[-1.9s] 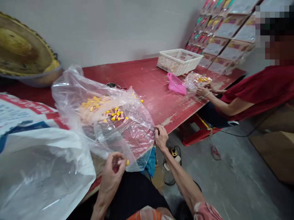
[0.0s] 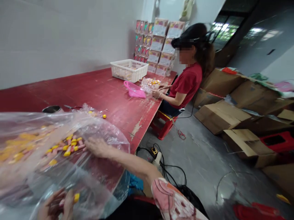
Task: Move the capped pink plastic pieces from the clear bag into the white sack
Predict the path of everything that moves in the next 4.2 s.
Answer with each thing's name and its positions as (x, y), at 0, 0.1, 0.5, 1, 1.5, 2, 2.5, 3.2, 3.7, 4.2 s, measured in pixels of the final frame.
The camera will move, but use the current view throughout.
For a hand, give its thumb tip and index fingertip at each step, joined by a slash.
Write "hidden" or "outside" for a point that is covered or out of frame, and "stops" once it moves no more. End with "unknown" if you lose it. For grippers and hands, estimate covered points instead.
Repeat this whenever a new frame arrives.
pink piece with yellow cap: hidden (68, 215) outside outside outside hidden hidden hidden hidden hidden
pink piece with yellow cap: hidden hidden (84, 164) outside outside outside outside outside outside outside
right hand: (88, 146)/(84, 144) (90, 145)/(87, 144) (78, 170)/(83, 166) outside outside outside outside outside outside outside/(58, 216)

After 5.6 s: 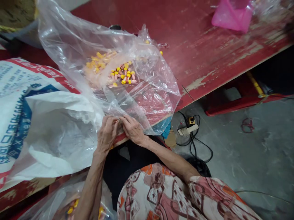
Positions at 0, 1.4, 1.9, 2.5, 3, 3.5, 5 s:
pink piece with yellow cap: hidden (123, 124) (111, 119) (107, 120) hidden hidden (112, 121)
left hand: (118, 121)/(118, 121) (110, 119)/(109, 118) (103, 113)/(102, 115) (103, 118)/(100, 120) (119, 120)/(116, 117) (114, 118)/(111, 118) (106, 116)/(105, 118)
right hand: (123, 123)/(117, 116) (123, 127)/(120, 122) (119, 126)/(116, 125) (116, 127)/(114, 118) (132, 122)/(125, 110) (131, 122)/(124, 114) (129, 78)/(129, 79)

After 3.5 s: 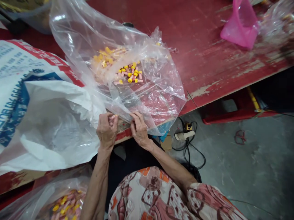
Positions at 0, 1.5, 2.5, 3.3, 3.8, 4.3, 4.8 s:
pink piece with yellow cap: hidden (115, 119) (119, 104) (114, 107) stops
small clear plastic tube: hidden hidden hidden (69, 132) (109, 125) hidden hidden
left hand: (119, 116)/(115, 116) (110, 113)/(108, 114) (116, 104)/(118, 100) (77, 128)/(76, 126) (102, 124)/(106, 122) (119, 118)/(120, 119) (121, 120)/(119, 119)
right hand: (134, 122)/(128, 113) (138, 78)/(138, 80) (120, 118)/(123, 120) (119, 120)/(119, 122) (116, 120)/(119, 125) (129, 116)/(126, 118) (129, 117)/(126, 118)

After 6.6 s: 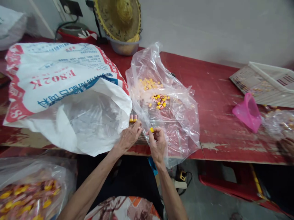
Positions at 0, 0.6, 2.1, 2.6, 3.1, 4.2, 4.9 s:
pink piece with yellow cap: (151, 130) (141, 135) hidden hidden hidden hidden (130, 128)
left hand: (140, 129)/(141, 125) (121, 129)/(122, 127) (134, 135)/(135, 135) unknown
right hand: (150, 130)/(151, 131) (141, 136)/(141, 134) (149, 142)/(143, 133) unknown

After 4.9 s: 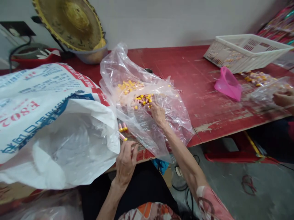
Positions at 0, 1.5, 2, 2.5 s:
left hand: (135, 146)/(136, 144) (95, 136)/(91, 129) (96, 135)/(95, 129) (92, 135)/(91, 130)
right hand: (152, 107)/(148, 105) (135, 149)/(131, 138) unknown

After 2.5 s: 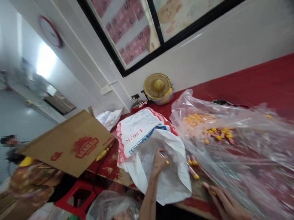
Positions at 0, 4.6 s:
left hand: (165, 155)/(164, 150) (213, 184)/(212, 182)

